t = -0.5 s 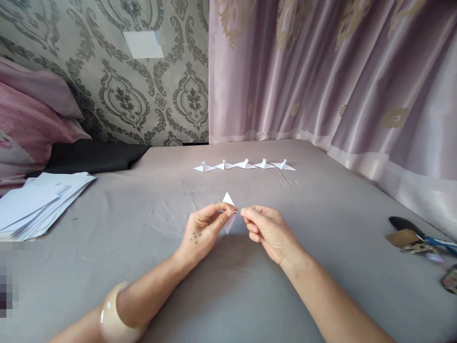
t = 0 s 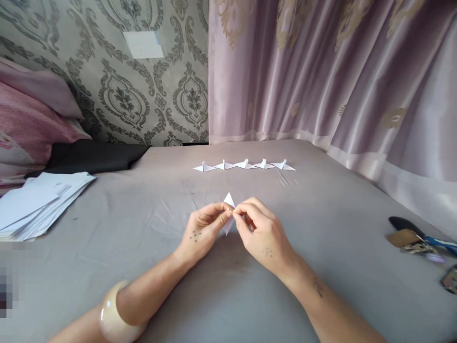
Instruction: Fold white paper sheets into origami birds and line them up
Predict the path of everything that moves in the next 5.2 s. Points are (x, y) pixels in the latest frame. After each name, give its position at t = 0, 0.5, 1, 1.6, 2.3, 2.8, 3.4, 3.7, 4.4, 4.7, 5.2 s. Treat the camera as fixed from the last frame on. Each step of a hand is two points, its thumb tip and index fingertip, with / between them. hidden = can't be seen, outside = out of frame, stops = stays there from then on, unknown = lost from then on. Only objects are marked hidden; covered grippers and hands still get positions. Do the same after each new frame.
white origami bird: (228, 211) (231, 202) (232, 214) (224, 220) (224, 220) (224, 220) (225, 222) stops
left hand: (235, 212)/(236, 217) (228, 232)/(235, 197) (228, 216)/(229, 203) (225, 218)/(227, 217) (223, 218)/(225, 223) (223, 219)/(226, 224) (225, 216)/(227, 224) (225, 218)/(229, 223) (227, 218)/(232, 221) stops
right hand: (240, 214)/(235, 218) (235, 214)/(236, 214) (243, 213)/(236, 215) (233, 219)/(228, 219) (231, 219)/(228, 220) (230, 216)/(226, 218) (224, 212)/(226, 220) (227, 214)/(227, 220) (230, 216)/(234, 221) (232, 214)/(234, 220) (233, 217)/(237, 220)

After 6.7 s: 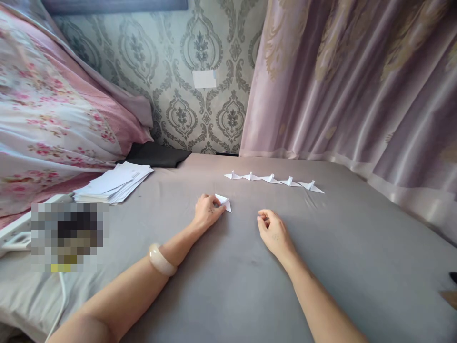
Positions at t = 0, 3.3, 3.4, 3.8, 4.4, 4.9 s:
white origami bird: (222, 202) (214, 174) stops
white paper sheet: hidden (95, 171) (95, 168) (92, 151) (158, 186) (160, 186)
white paper sheet: hidden (98, 172) (98, 169) (96, 151) (160, 187) (159, 189)
left hand: (222, 206)/(219, 206) (95, 160)/(93, 161) unknown

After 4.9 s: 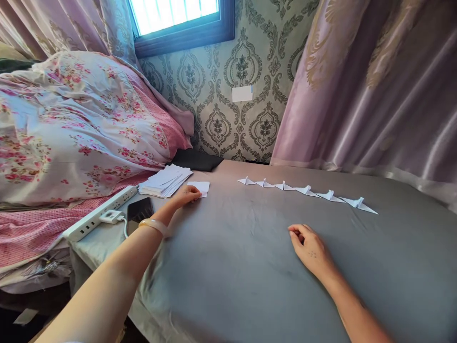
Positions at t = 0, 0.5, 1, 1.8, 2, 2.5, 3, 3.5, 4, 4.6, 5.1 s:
white paper sheet: (200, 188) (237, 189) (281, 223) (278, 228) (278, 228) (277, 227) (276, 228) (276, 228) (277, 228) (274, 227) (270, 226)
left hand: (204, 195)/(199, 198) (232, 193)/(233, 193) (271, 227)/(276, 221) (267, 231)/(268, 236) (266, 227)/(261, 235) (264, 222)/(260, 231) (264, 223)/(259, 231) (264, 222)/(258, 231) (264, 222)/(258, 231) (265, 222)/(267, 228) (260, 228)/(266, 225)
right hand: (292, 233)/(289, 232) (291, 233)/(290, 221) (294, 234)/(283, 229) (288, 246)/(281, 243) (292, 235)/(289, 244) (289, 229)/(296, 242) (291, 229)/(296, 243) (292, 229)/(297, 243) (292, 230)/(298, 242) (289, 234)/(278, 235) (267, 232)/(278, 230)

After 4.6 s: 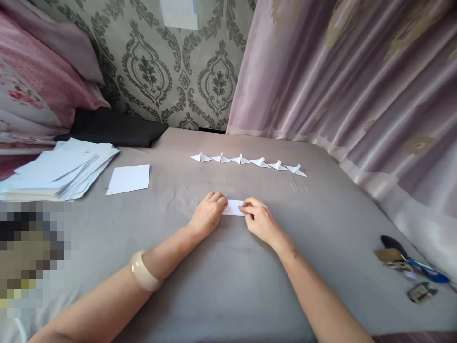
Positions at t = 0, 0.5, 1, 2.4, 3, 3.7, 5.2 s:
white paper sheet: (233, 207) (229, 206) (231, 206) (239, 215) (238, 217) (236, 218) (236, 213)
left hand: (224, 204)/(226, 208) (220, 210)/(225, 205) (218, 210)/(226, 207) (245, 205)/(244, 207) (247, 205)/(247, 212) (246, 206)/(245, 213) (246, 220)/(250, 215)
right hand: (247, 211)/(237, 213) (227, 213)/(237, 208) (232, 212)/(240, 206) (256, 208)/(252, 204) (254, 208)/(252, 209) (253, 210)/(252, 214) (252, 219)/(253, 225)

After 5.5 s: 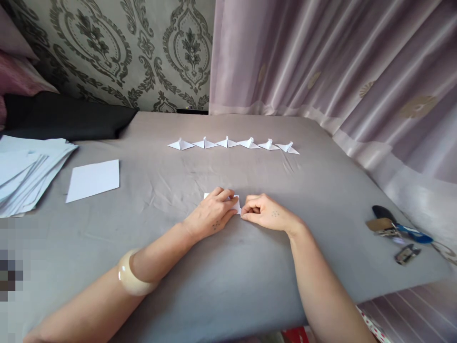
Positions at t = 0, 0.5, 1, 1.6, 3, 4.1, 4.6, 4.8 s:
white paper sheet: (224, 204) (224, 204) (225, 203) (230, 213) (227, 213) (216, 208) (226, 193) (225, 194)
thin white paper strip: hidden (242, 221) (244, 202) (242, 199) (242, 198) (255, 324) stops
left hand: (236, 210)/(240, 203) (236, 210)/(240, 202) (237, 214)/(236, 211) (238, 202)/(240, 209) (239, 196)/(237, 202) (235, 201)/(238, 207) (227, 191)/(225, 192) (220, 189)/(219, 183)
right hand: (244, 216)/(245, 222) (247, 228)/(251, 236) (248, 197)/(248, 200) (249, 198)/(242, 204) (246, 196)/(247, 203) (234, 201)/(233, 202) (248, 196)/(235, 183) (243, 199)/(230, 199)

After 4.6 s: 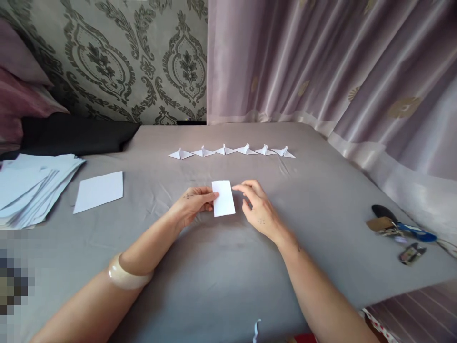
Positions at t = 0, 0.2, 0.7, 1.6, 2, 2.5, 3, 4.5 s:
left hand: (224, 195)/(222, 197) (218, 195)/(217, 189) (219, 204)/(216, 212) (218, 196)/(215, 205) (217, 195)/(213, 205) (218, 197)/(219, 199) (216, 201)/(222, 197) (232, 207)/(229, 212)
right hand: (245, 200)/(232, 188) (240, 203)/(227, 204) (232, 202)/(233, 211) (231, 197)/(237, 207) (231, 196)/(236, 206) (232, 197)/(228, 197) (222, 202)/(226, 201) unknown

